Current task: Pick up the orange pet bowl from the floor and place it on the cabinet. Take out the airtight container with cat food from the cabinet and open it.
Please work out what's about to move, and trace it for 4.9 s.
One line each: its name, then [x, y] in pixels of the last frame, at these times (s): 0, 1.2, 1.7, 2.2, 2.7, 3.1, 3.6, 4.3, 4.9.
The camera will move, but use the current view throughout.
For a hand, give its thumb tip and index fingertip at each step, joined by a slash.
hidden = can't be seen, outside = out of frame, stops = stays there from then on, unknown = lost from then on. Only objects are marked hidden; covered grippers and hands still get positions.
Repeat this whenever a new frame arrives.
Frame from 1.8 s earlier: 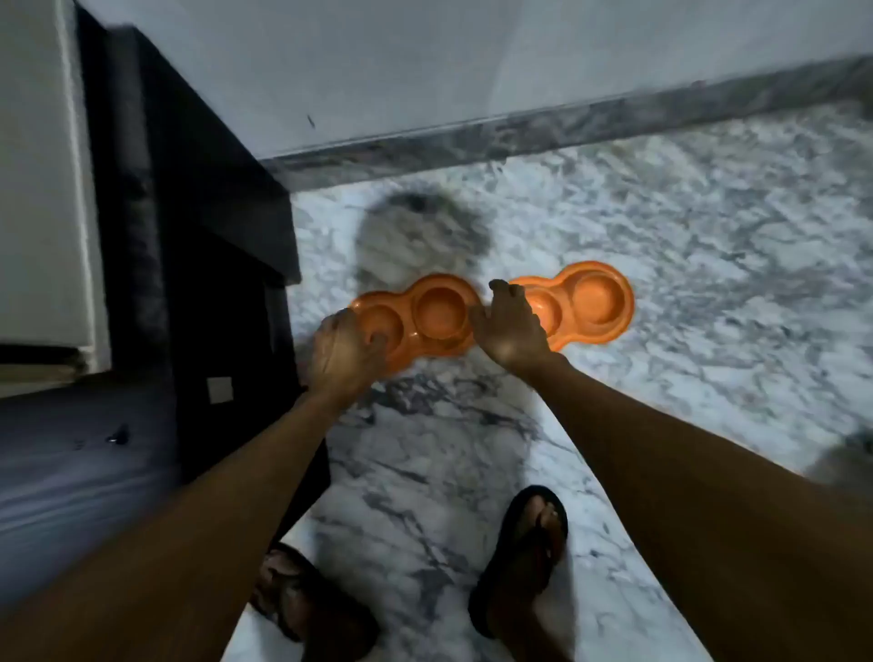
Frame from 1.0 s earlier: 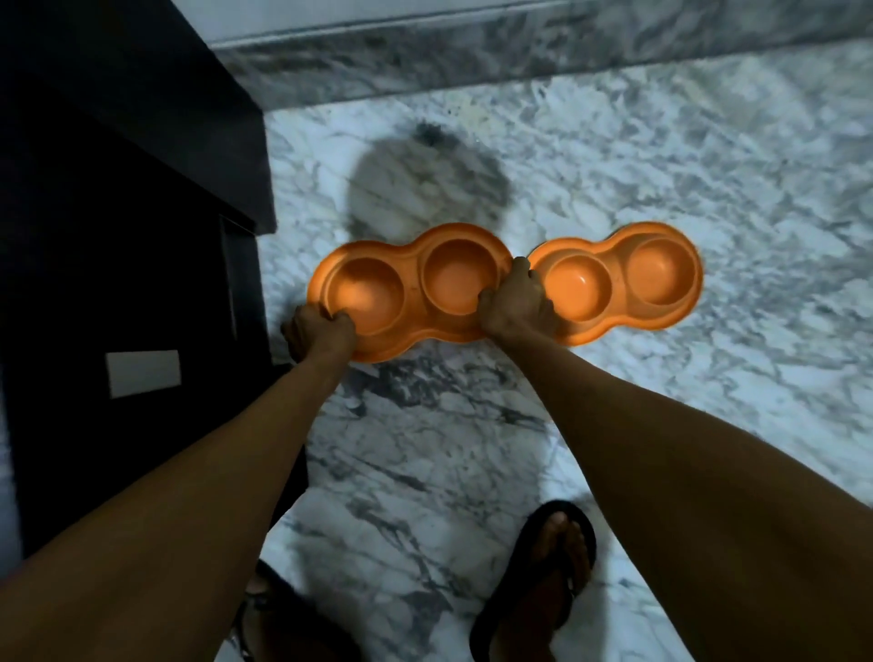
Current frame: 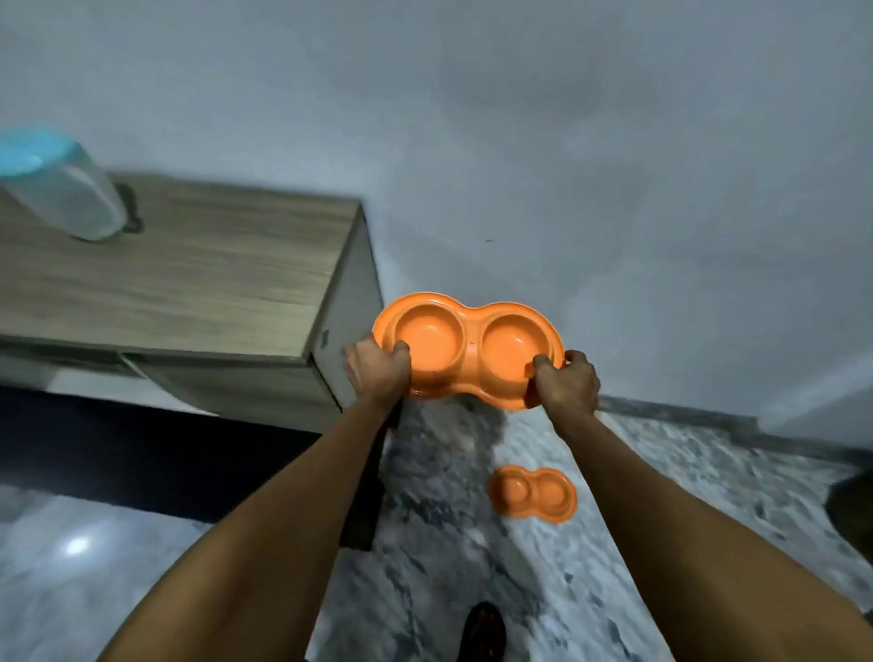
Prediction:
orange double pet bowl: [471, 349] outside outside [2, 261] outside stops
clear plastic cat food container: hidden hidden hidden hidden hidden hidden outside [25, 327] outside
clip-lock container lid with sticker: hidden hidden hidden hidden hidden hidden outside [17, 310] outside
left hand: [402, 341]/[385, 349] outside outside outside outside outside outside outside outside
right hand: [538, 354]/[561, 354] outside/[36, 244] [3, 239]/[52, 245] [25, 249]/[70, 257] [7, 253]/[56, 264] outside outside [26, 320]/[51, 315] [14, 344]/[38, 345]

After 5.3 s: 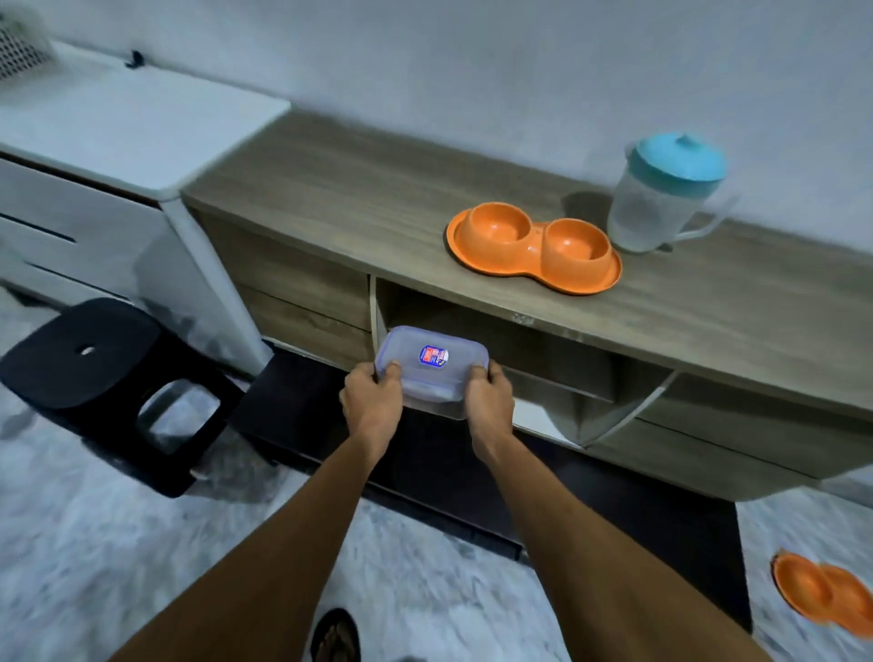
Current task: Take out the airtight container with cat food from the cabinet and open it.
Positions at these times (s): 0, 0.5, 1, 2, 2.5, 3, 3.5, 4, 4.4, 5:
clear plastic cat food container: [431, 378] [424, 263] [386, 180] [398, 199] [396, 197] [392, 191] [393, 200] [393, 201] [381, 180] [384, 184]
clip-lock container lid with sticker: [432, 359] [425, 242] [390, 170] [402, 194] [401, 193] [399, 187] [400, 196] [401, 196] [397, 185] [395, 161]
left hand: [392, 360]/[393, 382] [378, 242]/[380, 266] [356, 169]/[347, 174] [369, 136]/[364, 165] [370, 137]/[367, 168] [355, 150]/[328, 171] [393, 196]/[378, 204] [388, 197]/[362, 207] [381, 174]/[373, 185] [337, 157]/[364, 199]
right hand: [477, 369]/[469, 361] [475, 242]/[465, 239] [423, 178]/[421, 176] [458, 177]/[448, 197] [456, 176]/[445, 195] [435, 147]/[443, 160] [391, 151]/[405, 176] [390, 144]/[404, 173] [434, 163]/[453, 187] [427, 155]/[432, 145]

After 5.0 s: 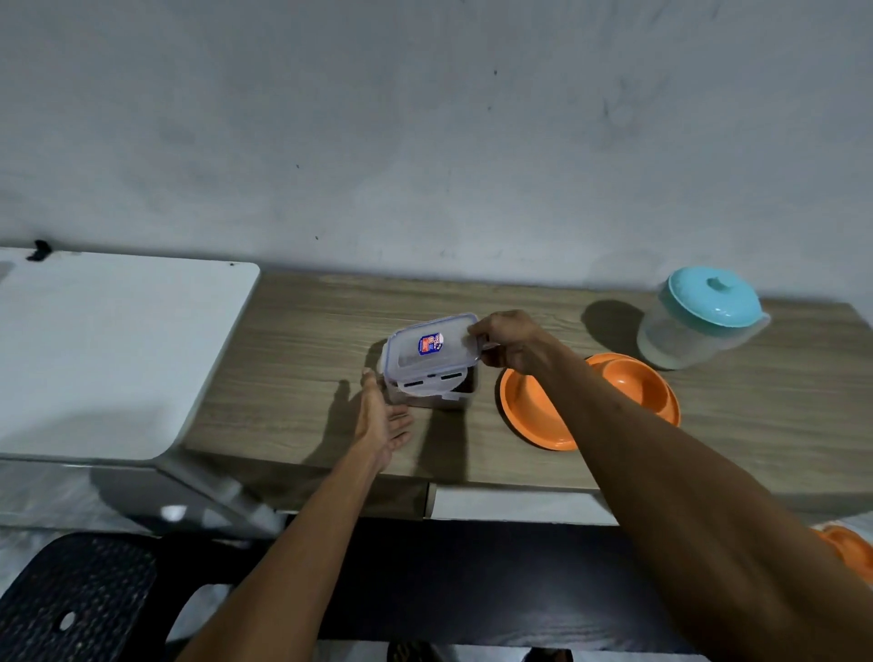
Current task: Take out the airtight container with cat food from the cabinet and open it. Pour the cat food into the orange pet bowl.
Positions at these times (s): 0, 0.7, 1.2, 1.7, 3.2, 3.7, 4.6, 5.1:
clear plastic cat food container: [430, 379] [432, 373] [433, 373] [435, 372] [625, 352] [623, 356] [629, 356] [631, 354]
clip-lock container lid with sticker: [431, 347] [438, 311] stops
left hand: [373, 369]/[402, 390] [395, 382]/[407, 406] [395, 378]/[404, 397] [397, 377]/[404, 395] [534, 430]/[516, 385] stops
right hand: [469, 338]/[478, 333] [469, 309]/[472, 307] [477, 319]/[474, 330] [465, 363]/[473, 374] [623, 355]/[661, 357] [619, 360]/[656, 360] [628, 354]/[667, 360] [672, 353]/[670, 365]

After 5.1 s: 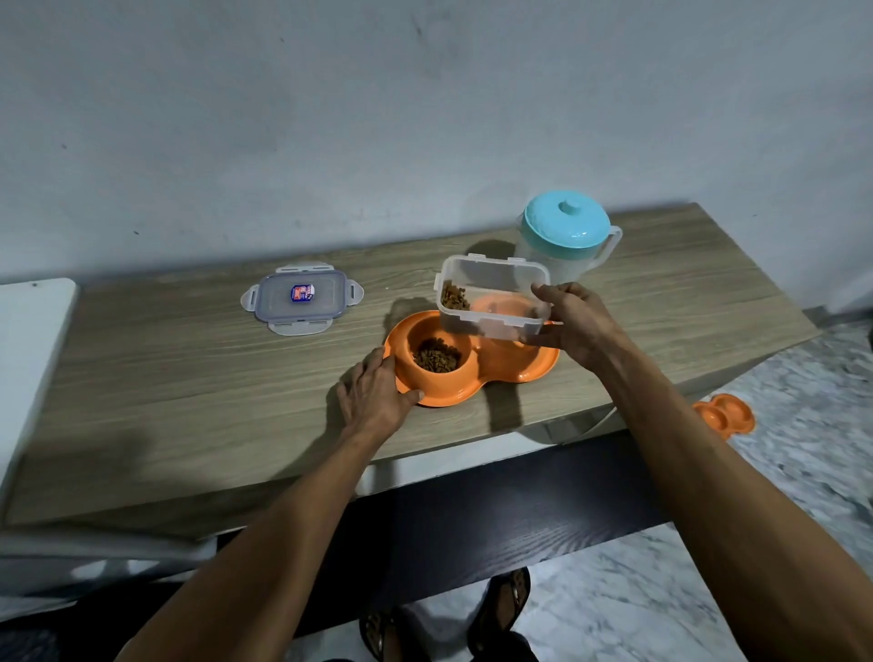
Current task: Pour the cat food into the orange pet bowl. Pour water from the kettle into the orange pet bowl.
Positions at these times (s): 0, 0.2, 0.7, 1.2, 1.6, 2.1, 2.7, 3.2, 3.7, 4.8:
clear plastic cat food container: [492, 296] [478, 288] [413, 261] [408, 275] stops
clear pitcher with blue lid: [563, 236] [563, 236] [563, 236] [563, 236] [563, 236] [563, 236] [562, 242] [576, 242] [580, 259] [582, 262]
left hand: [423, 393]/[396, 352] [423, 392]/[395, 351] [421, 391]/[394, 349] [417, 389]/[392, 348] [419, 390]/[389, 336] [500, 359]/[467, 314] [488, 363]/[470, 318] stops
right hand: [531, 287]/[535, 298] [517, 282]/[518, 290] [448, 246]/[451, 257] [437, 261]/[443, 271] [468, 221]/[474, 236] [600, 168]/[591, 187] [608, 218]/[597, 237] [607, 200]/[621, 214] [589, 205]/[606, 229] [586, 200]/[602, 227]

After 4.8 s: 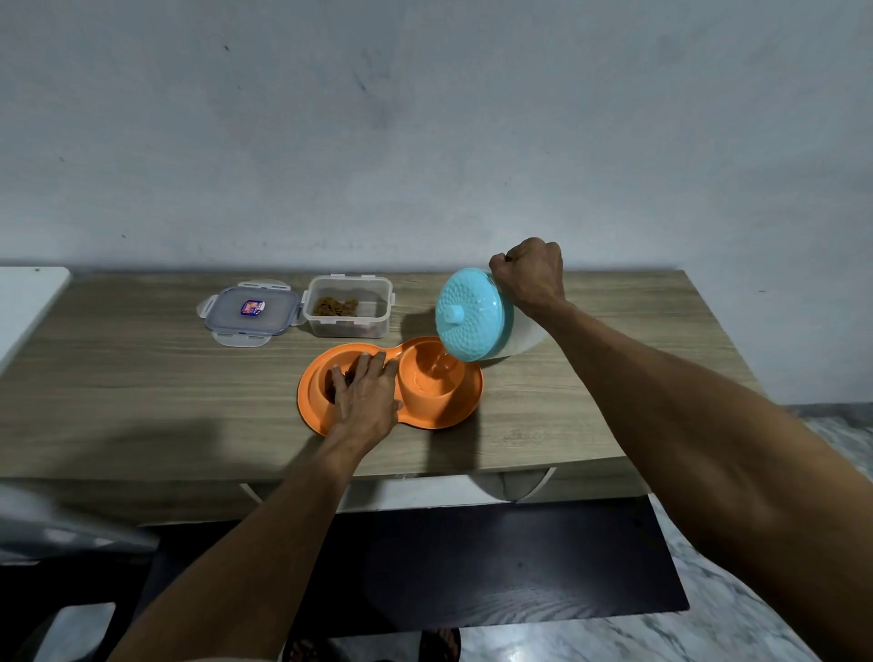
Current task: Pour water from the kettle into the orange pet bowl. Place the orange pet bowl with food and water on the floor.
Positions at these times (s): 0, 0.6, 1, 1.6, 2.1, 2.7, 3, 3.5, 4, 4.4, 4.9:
orange double pet bowl: [391, 386] [391, 386] [391, 386] [391, 386] [391, 386] [391, 386] [391, 386] [391, 386] [391, 386] [390, 385] [413, 396]
clear pitcher with blue lid: [488, 315] [490, 317] [489, 317] [488, 313] [487, 311] [495, 306] [494, 288] stops
left hand: [397, 402]/[393, 354] [398, 401]/[393, 353] [397, 401]/[392, 353] [397, 402]/[393, 353] [397, 402]/[393, 352] [400, 401]/[396, 354] [398, 400]/[394, 352] [398, 399]/[392, 353] [382, 378]/[364, 339] [333, 381]/[309, 405] [354, 393]/[338, 400]
right hand: [508, 255]/[516, 283] [505, 256]/[516, 282] [505, 256]/[516, 283] [505, 252]/[515, 276] [501, 250]/[511, 274] [529, 259]/[540, 277] [539, 263]/[545, 275] [534, 275]/[535, 282] [569, 299]/[539, 307] [457, 361]/[483, 379] [481, 390]/[503, 406]

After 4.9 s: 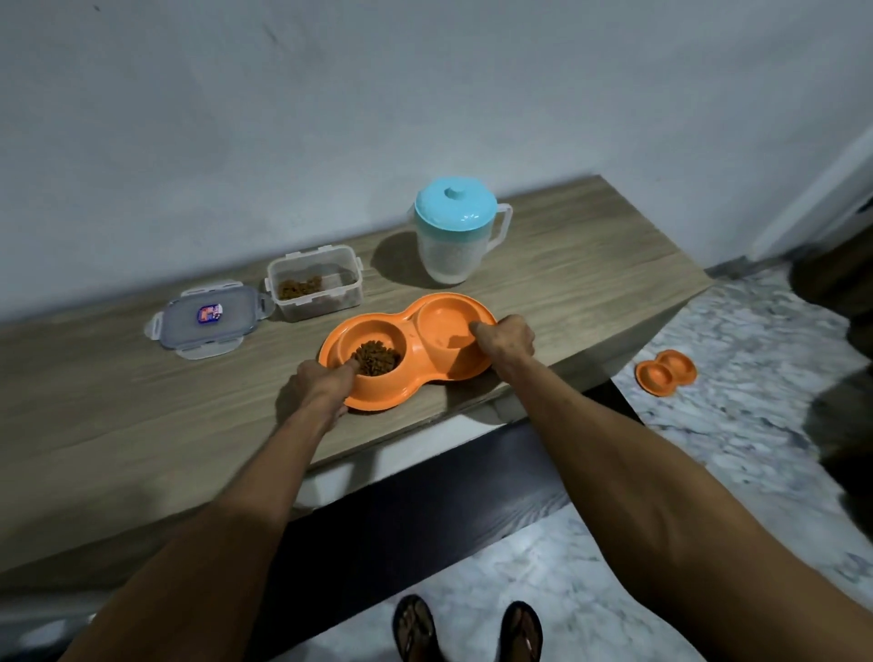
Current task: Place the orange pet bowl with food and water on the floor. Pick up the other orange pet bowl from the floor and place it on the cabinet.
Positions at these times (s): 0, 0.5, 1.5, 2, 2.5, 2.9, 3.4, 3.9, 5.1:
orange double pet bowl: [411, 348] [596, 348] outside [778, 294] [662, 360] [626, 389] [617, 396] [626, 390] [626, 390]
orange double pet bowl: [666, 373] [666, 373] [666, 373] [666, 373] [666, 373] [666, 373] [666, 373] [666, 373] [703, 323]
left hand: [357, 361]/[339, 375] [545, 341]/[515, 355] [822, 305]/[802, 318] [749, 296]/[733, 311] [639, 369]/[632, 376] [602, 400]/[602, 406] [596, 407]/[592, 408] [615, 385]/[601, 389] [693, 328]/[677, 340]
right hand: [472, 322]/[492, 332] [674, 338]/[680, 356] outside [815, 290]/[819, 296] [685, 354]/[687, 356] [645, 386]/[648, 387] [634, 393]/[637, 391] [657, 378]/[657, 379] [731, 319]/[736, 323]

